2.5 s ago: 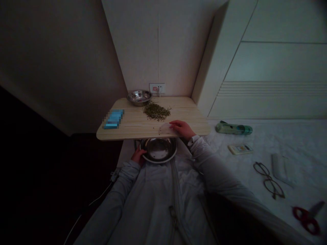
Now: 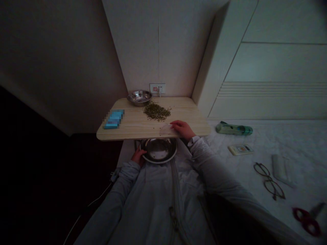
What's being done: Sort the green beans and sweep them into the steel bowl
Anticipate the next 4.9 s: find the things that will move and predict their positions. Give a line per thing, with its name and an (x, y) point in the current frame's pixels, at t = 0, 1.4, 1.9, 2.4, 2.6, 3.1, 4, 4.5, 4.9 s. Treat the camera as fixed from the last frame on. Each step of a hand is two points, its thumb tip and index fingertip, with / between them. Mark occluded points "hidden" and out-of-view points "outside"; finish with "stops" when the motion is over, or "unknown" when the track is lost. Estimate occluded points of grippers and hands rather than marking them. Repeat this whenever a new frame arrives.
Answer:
clear plastic protractor: (166, 129) (165, 129) (165, 129) (169, 124) (164, 119) (158, 124) (157, 128) stops
right hand: (173, 126)/(170, 125) (173, 127)/(169, 125) (173, 127)/(169, 125) (175, 123)/(173, 120) (171, 121)/(170, 118) (166, 125)/(163, 121) (163, 125)/(161, 124) (163, 126)/(161, 125) (164, 128)/(162, 126)

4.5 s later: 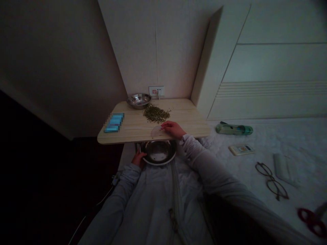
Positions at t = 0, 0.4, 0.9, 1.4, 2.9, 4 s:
clear plastic protractor: (157, 131) (158, 132) (163, 126) (162, 128) (169, 132) (172, 123)
right hand: (163, 129)/(161, 127) (164, 130)/(162, 128) (170, 124)/(169, 124) (169, 125)/(168, 125) (175, 129)/(173, 126) (179, 125)/(176, 121)

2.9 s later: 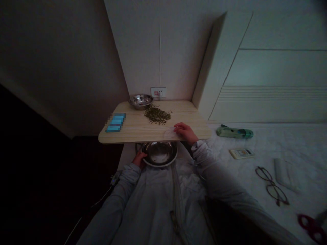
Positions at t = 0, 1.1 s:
clear plastic protractor: (170, 133) (173, 125)

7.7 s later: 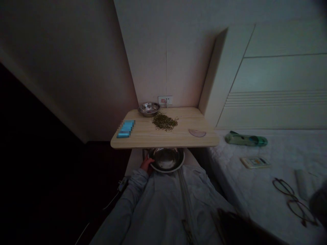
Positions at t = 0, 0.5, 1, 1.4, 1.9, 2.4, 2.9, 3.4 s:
clear plastic protractor: (197, 133) (197, 133) (193, 140) (190, 133) (181, 122) (180, 121) (179, 122) (178, 125)

